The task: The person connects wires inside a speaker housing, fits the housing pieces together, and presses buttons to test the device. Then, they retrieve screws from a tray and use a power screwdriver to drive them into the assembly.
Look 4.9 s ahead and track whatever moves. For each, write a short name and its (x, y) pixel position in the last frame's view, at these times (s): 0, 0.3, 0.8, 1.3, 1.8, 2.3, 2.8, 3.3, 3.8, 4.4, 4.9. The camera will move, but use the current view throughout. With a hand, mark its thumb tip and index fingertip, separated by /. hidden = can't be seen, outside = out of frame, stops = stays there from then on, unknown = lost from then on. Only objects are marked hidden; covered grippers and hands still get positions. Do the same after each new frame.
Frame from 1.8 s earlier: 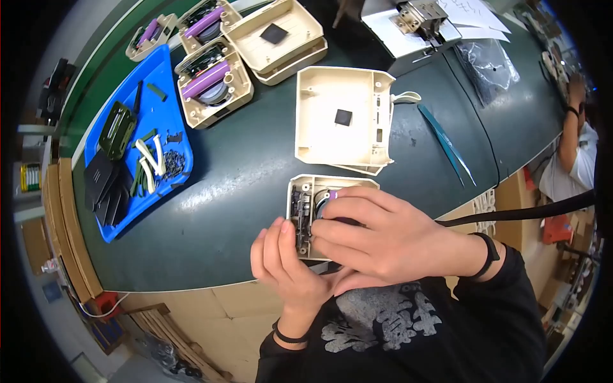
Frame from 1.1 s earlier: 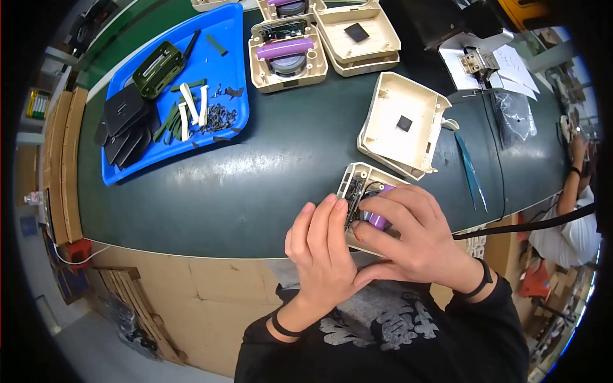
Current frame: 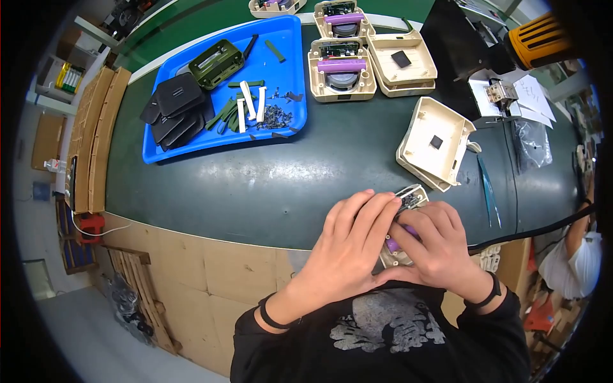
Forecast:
small black tape strip: (294, 97) (294, 97) (294, 97) (294, 97) (294, 97) (300, 91) (350, 198) (405, 243) (400, 236) (399, 228) (399, 219)
left hand: (389, 270)/(395, 201) (384, 272)/(399, 204) (380, 265)/(396, 199) (281, 247)/(290, 217) (290, 84)/(269, 95) (295, 82)/(287, 87) (345, 210)/(347, 192) (396, 260)/(399, 237) (393, 258)/(396, 232) (392, 252)/(395, 225) (371, 242)/(369, 225)
right hand: (382, 271)/(396, 227) (377, 272)/(397, 228) (380, 265)/(401, 220) (381, 269)/(400, 217) (384, 264)/(401, 217) (382, 264)/(398, 217) (390, 265)/(407, 221) (415, 254)/(423, 232) (409, 241)/(420, 225) (409, 239)/(419, 227) (412, 228)/(415, 220)

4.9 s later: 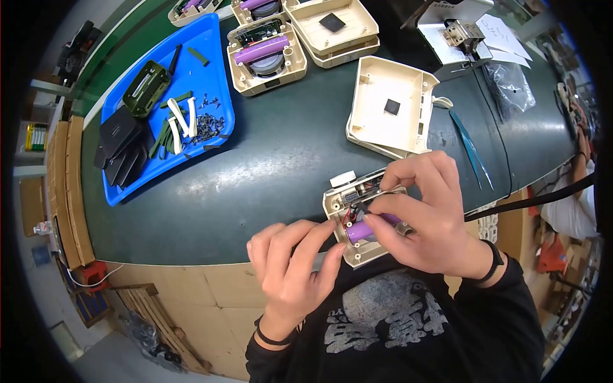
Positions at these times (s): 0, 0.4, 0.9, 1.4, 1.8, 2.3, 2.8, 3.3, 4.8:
left hand: (335, 242)/(325, 225) (352, 251)/(330, 226) (354, 251)/(336, 222) (362, 255)/(336, 221) (367, 258)/(340, 218) (370, 250)/(344, 209) (364, 247)/(343, 209) (363, 251)/(345, 209) (367, 241)/(342, 208)
right hand: (380, 218)/(380, 209) (374, 221)/(372, 213) (368, 217)/(368, 207) (370, 219)/(367, 210) (367, 221)/(369, 205) (366, 226)/(372, 202) (365, 249)/(369, 209) (368, 251)/(373, 203) (361, 262)/(374, 201)

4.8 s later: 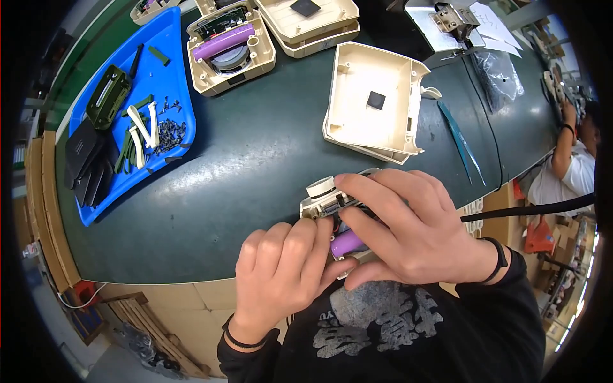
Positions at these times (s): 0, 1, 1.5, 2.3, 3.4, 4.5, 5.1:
left hand: (352, 252)/(322, 219) (342, 267)/(319, 230) (346, 268)/(323, 227) (346, 264)/(323, 221) (332, 263)/(321, 220) (324, 262)/(315, 228) (319, 266)/(309, 232)
right hand: (347, 277)/(358, 211) (365, 275)/(369, 220) (359, 276)/(363, 221) (359, 272)/(363, 212) (366, 278)/(364, 210) (353, 280)/(351, 220) (352, 278)/(348, 223)

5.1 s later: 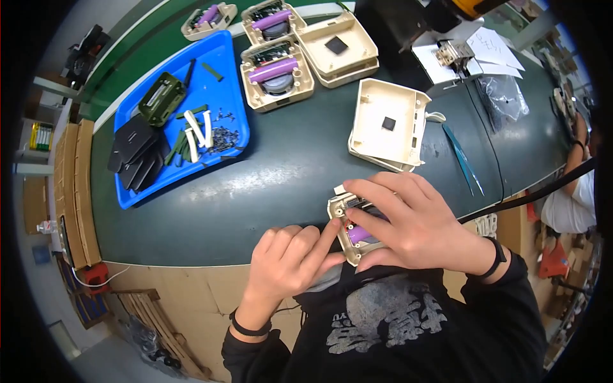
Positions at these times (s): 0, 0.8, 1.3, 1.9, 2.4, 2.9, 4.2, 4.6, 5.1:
white wrist strap: (192, 146) (192, 146) (193, 145) (182, 130) (297, 249) (397, 295) (308, 231) (308, 224) (322, 212)
left hand: (339, 251)/(334, 220) (271, 247)/(263, 237) (189, 156)/(177, 158) (182, 141)/(168, 125) (295, 248)/(295, 245) (388, 291)/(393, 286) (327, 231)/(312, 202) (304, 221)/(302, 209) (315, 210)/(314, 201)
right hand: (365, 260)/(364, 213) (408, 266)/(417, 253) (406, 281)/(406, 279) (412, 273)/(416, 268) (412, 279)/(415, 275) (400, 297)/(404, 289) (409, 203)/(406, 176) (394, 197)/(393, 169) (392, 197)/(392, 168)

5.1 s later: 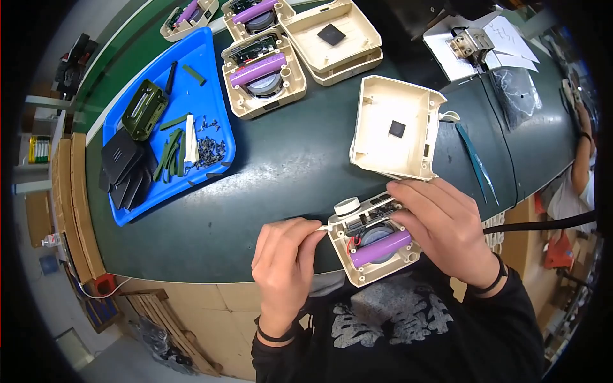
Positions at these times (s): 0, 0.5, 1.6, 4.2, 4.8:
cream speaker housing with purple battery: (374, 239) (373, 240) (358, 260) stops
white wrist strap: (322, 229) (326, 226) (283, 249) stops
left hand: (314, 230)/(312, 223) (314, 231)/(316, 225) (392, 299)/(335, 239) (385, 281)/(339, 236) (385, 284)/(333, 235)
right hand: (400, 217)/(400, 187) (401, 217)/(400, 189) (380, 238)/(374, 213) unknown

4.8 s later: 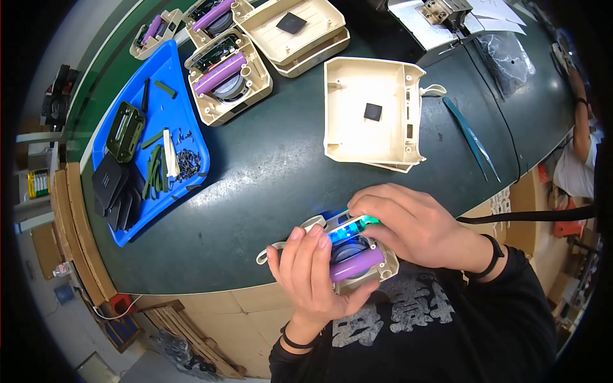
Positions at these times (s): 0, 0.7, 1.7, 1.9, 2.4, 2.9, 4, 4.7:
cream speaker housing with purple battery: (352, 256) (352, 255) (347, 249) (344, 244) (341, 233) (335, 233) stops
cream ribbed speaker cover: (373, 111) (373, 111) (373, 111) (373, 111) (368, 115) (431, 249) (401, 326) (454, 291)
left hand: (381, 280)/(317, 235) (379, 281)/(317, 235) (376, 273)/(317, 236) (376, 271)/(318, 236) (367, 266)/(315, 237) (387, 353)/(321, 312) (399, 348)/(395, 318) (321, 310)/(319, 315)
right hand: (364, 234)/(357, 208) (363, 234)/(356, 210) (391, 238)/(382, 218) (414, 213)/(409, 186) (415, 184)/(411, 169) (471, 287)/(452, 267) (415, 330)/(407, 364) (444, 342)/(472, 256)

